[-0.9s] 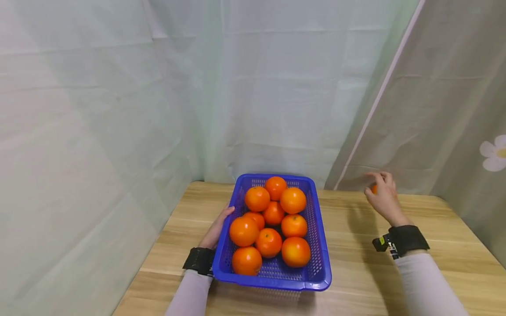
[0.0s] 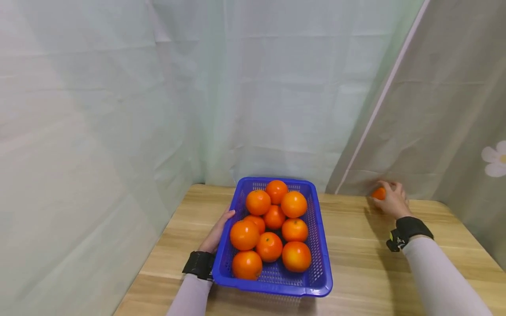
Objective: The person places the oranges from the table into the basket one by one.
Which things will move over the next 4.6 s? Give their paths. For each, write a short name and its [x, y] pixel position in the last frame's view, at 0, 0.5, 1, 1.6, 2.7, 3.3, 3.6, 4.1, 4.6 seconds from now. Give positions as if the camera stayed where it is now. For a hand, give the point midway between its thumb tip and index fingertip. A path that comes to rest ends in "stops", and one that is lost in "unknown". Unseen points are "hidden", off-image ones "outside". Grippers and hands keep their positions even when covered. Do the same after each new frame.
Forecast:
round orange fruit: [380, 193] [380, 196] [379, 197] [380, 194] [367, 189] [356, 186] [352, 184] [341, 183] [323, 190]
right hand: [368, 191] [368, 195] [368, 197] [369, 193] [354, 185] [342, 183] [338, 181] [326, 180] [307, 190]

